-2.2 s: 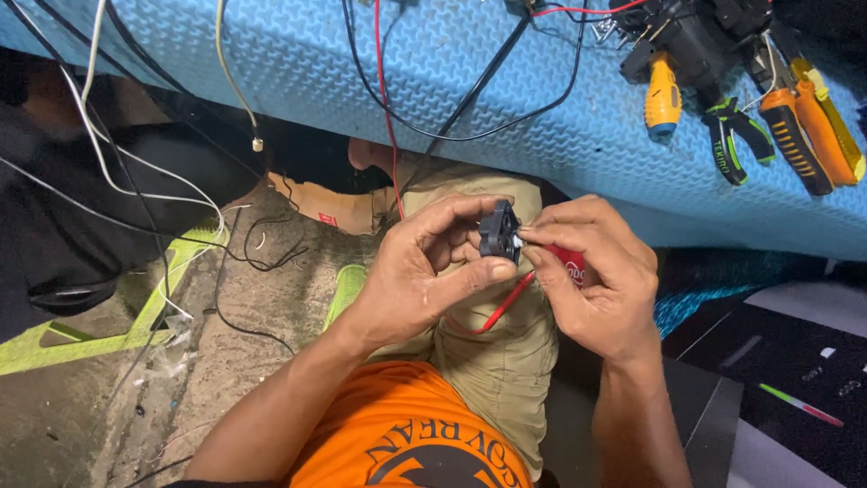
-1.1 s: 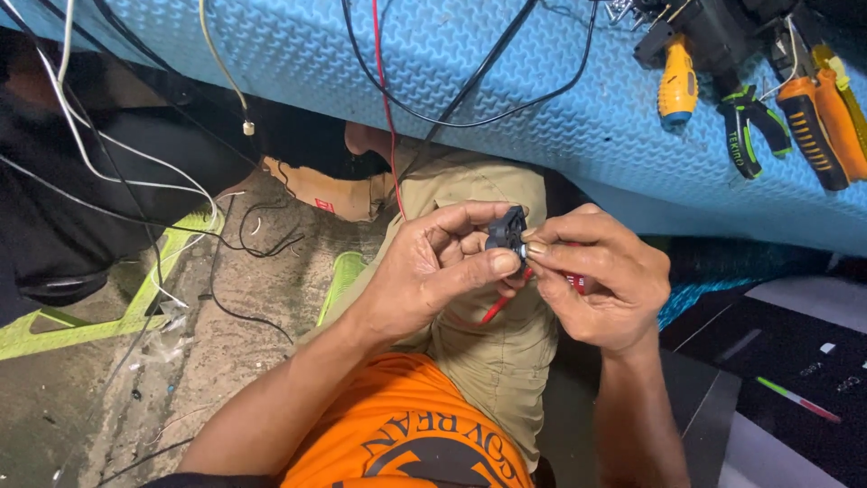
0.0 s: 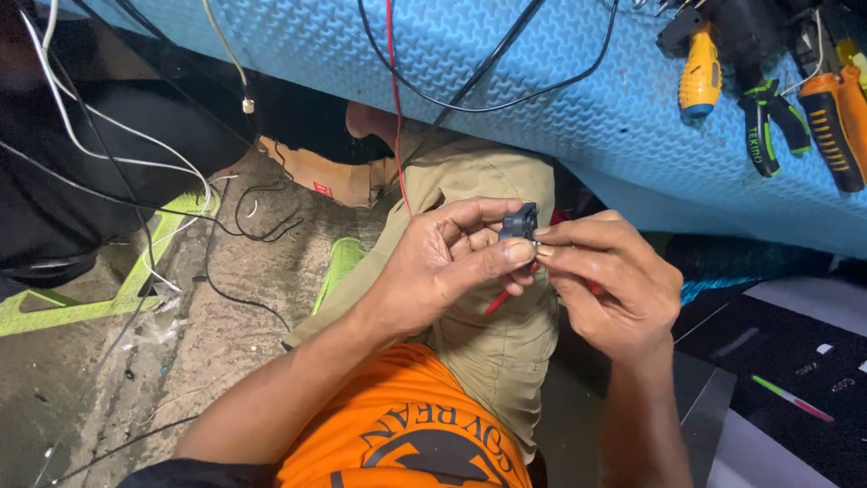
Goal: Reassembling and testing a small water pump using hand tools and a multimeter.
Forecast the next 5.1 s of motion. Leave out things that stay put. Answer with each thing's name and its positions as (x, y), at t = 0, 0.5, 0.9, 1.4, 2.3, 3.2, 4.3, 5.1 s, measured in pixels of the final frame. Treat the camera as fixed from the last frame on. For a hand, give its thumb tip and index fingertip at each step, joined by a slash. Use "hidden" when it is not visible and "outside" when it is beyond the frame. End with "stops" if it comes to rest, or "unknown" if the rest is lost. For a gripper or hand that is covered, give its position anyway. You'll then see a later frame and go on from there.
left hand: (519, 253)/(527, 212) (510, 233)/(534, 195) (523, 243)/(538, 205) (519, 244)/(533, 214) (522, 246)/(544, 210) (523, 246)/(543, 210) (522, 259)/(544, 221) (529, 258)/(551, 224)
right hand: (538, 257)/(545, 258) (539, 259)/(528, 252) (547, 267)/(531, 253) (540, 267)/(526, 262) (557, 271)/(531, 267) (546, 270)/(539, 258) (516, 274)/(548, 273) (526, 273)/(548, 274)

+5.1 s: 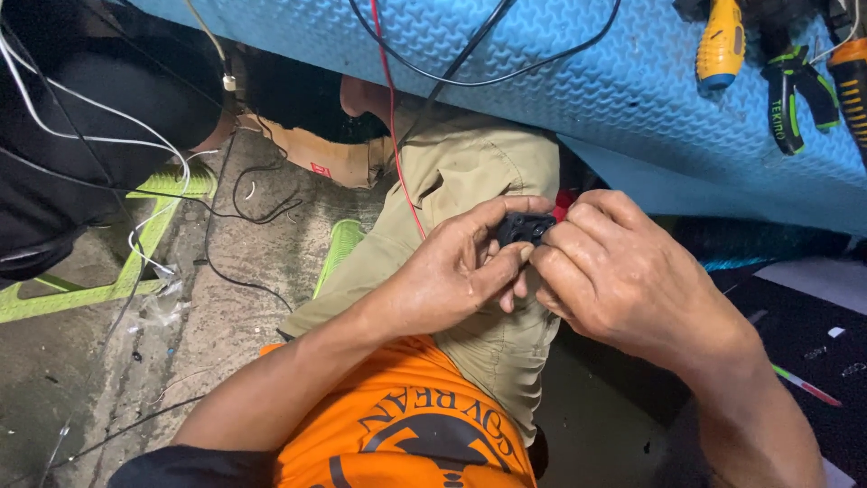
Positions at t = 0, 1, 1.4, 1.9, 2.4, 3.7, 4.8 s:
black plastic pump valve housing: (524, 230) (529, 229) (510, 205) (513, 162) outside outside outside
red multimeter probe: (497, 288) (497, 288) (497, 288) (514, 274) (692, 38) outside outside
left hand: (530, 247)/(554, 210) (531, 248)/(555, 192) (513, 225)/(521, 170) (515, 183)/(517, 114) outside outside outside
right hand: (526, 264)/(550, 264) (562, 262)/(570, 257) (574, 240)/(580, 239) (526, 258)/(550, 237) outside outside outside

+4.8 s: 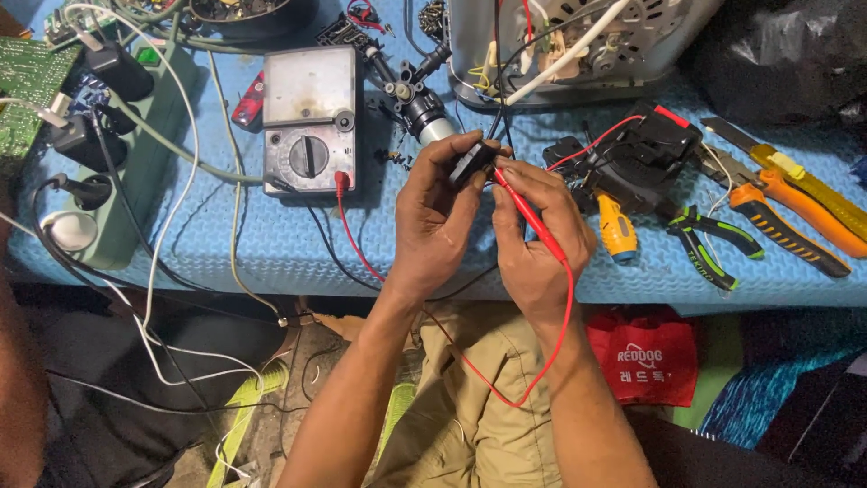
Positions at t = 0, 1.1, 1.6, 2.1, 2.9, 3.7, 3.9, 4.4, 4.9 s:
black plastic pump valve housing: (473, 163) (469, 159) (462, 150) (471, 151) (483, 155) (492, 167) (494, 169) (433, 144) (368, 147)
red multimeter probe: (530, 216) (526, 221) (541, 216) (553, 214) (556, 231) (563, 231) (556, 233) (580, 242) (486, 452)
left hand: (481, 176)/(474, 136) (480, 173)/(470, 128) (464, 161)/(461, 116) (453, 169)/(454, 109) (464, 169)/(475, 119) (489, 196)/(488, 143) (494, 197)/(494, 146) (430, 170)/(419, 120) (354, 170)/(335, 129)
right hand: (503, 185)/(506, 173) (497, 187)/(497, 179) (512, 186)/(512, 179) (523, 186)/(525, 175) (509, 188)/(516, 169) (508, 188)/(515, 179) (511, 193)/(517, 181) (530, 192)/(533, 188) (562, 430)/(507, 390)

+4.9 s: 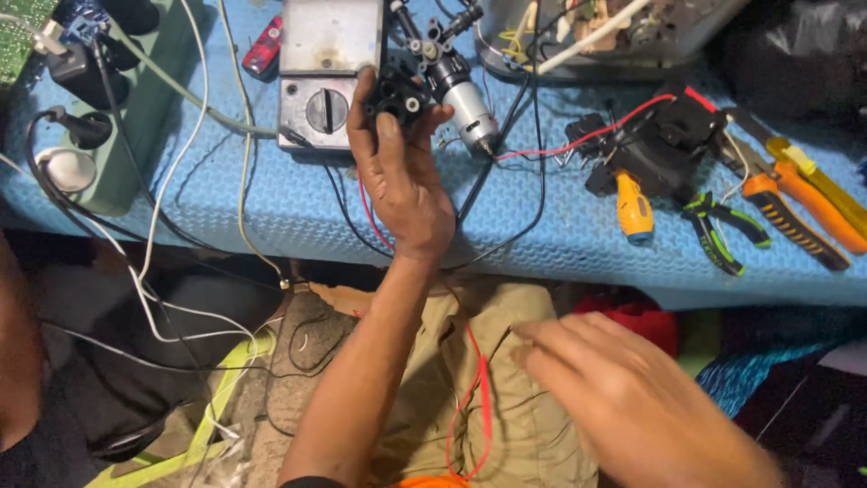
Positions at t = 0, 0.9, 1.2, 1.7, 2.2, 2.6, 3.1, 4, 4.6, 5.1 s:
black plastic pump valve housing: (398, 103) (503, 132) (532, 124) (553, 123) (551, 133) (560, 123) (559, 115) (557, 110) (566, 105) (554, 102)
black pump body with silver motor: (447, 75) (447, 75) (447, 75) (446, 74) (447, 68) (454, 53) (473, 80) (483, 83) (493, 80) (506, 73)
left hand: (383, 126)/(364, 81) (473, 136)/(467, 105) (468, 117)/(483, 105) (470, 98)/(424, 68) (482, 76)/(400, 44) (483, 74)/(401, 37) (517, 104)/(442, 30) (517, 111)/outside (506, 100)/outside (516, 111)/(493, 5)
right hand: (572, 399)/(522, 359) (482, 173)/(530, 91) (493, 151)/(553, 80) (513, 140)/(575, 80) (506, 147)/(558, 86) (528, 139)/(579, 73) (527, 139)/(576, 74) (527, 138)/(576, 72) (533, 132)/(592, 71) (521, 128)/(579, 70)

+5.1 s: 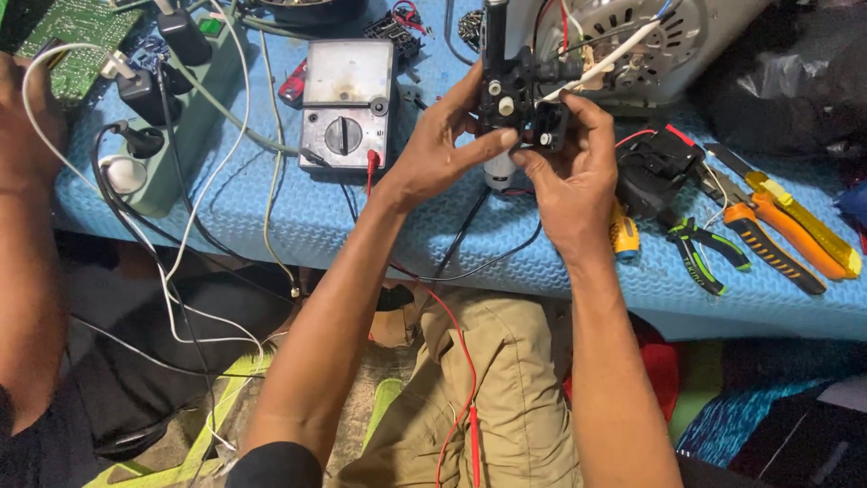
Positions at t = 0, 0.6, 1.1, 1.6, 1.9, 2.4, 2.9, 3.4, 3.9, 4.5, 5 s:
black plastic pump valve housing: (545, 126) (549, 126) (547, 129) (548, 131) (544, 131) (547, 133) (546, 133) (564, 130) (626, 88) (583, 111) (570, 113)
black pump body with silver motor: (504, 102) (519, 105) (517, 108) (518, 110) (513, 111) (515, 113) (515, 111) (521, 111) (524, 106) (534, 105) (527, 108)
left hand: (512, 133)/(495, 47) (498, 145)/(496, 64) (494, 135)/(493, 81) (496, 132)/(502, 95) (498, 129)/(503, 102) (444, 124)/(460, 103) (489, 91)/(499, 36) (507, 91)/(526, 48) (511, 108)/(531, 56) (515, 110)/(540, 64) (512, 109)/(533, 64)
right hand: (517, 148)/(565, 100) (508, 161)/(558, 102) (509, 161)/(555, 104) (510, 162)/(552, 105) (508, 164)/(547, 106) (509, 162)/(548, 106) (510, 163)/(549, 105) (540, 148)/(573, 98) (593, 110)/(658, 41) (565, 136)/(612, 84) (549, 136)/(601, 94)

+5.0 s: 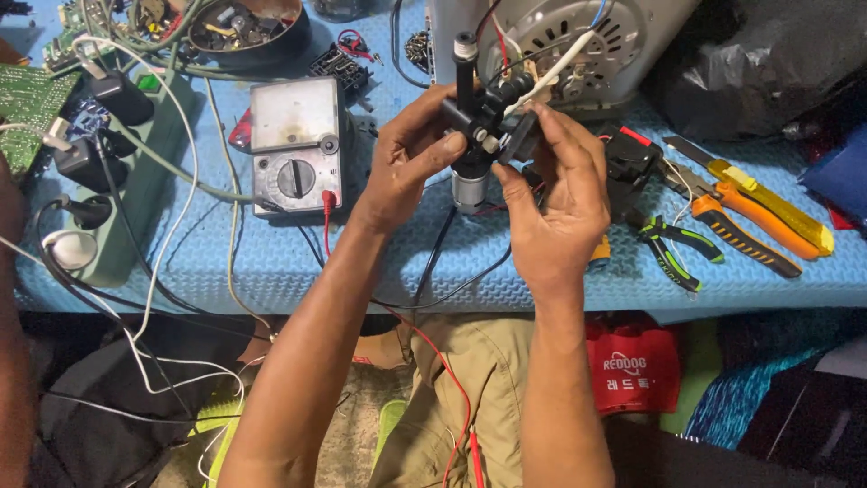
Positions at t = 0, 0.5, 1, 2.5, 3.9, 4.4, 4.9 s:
black plastic pump valve housing: (518, 138) (508, 140) (522, 145) (518, 146) (525, 153) (530, 153) (517, 156)
left hand: (458, 140)/(474, 91) (459, 141)/(475, 91) (464, 149)/(467, 100) (477, 167)/(470, 110) (483, 179)/(468, 122) stops
right hand: (500, 162)/(544, 117) (498, 160)/(506, 141) (505, 171)/(527, 167) (509, 173)/(545, 134) (518, 182)/(555, 136) (522, 181)/(557, 134) (513, 185)/(544, 135)

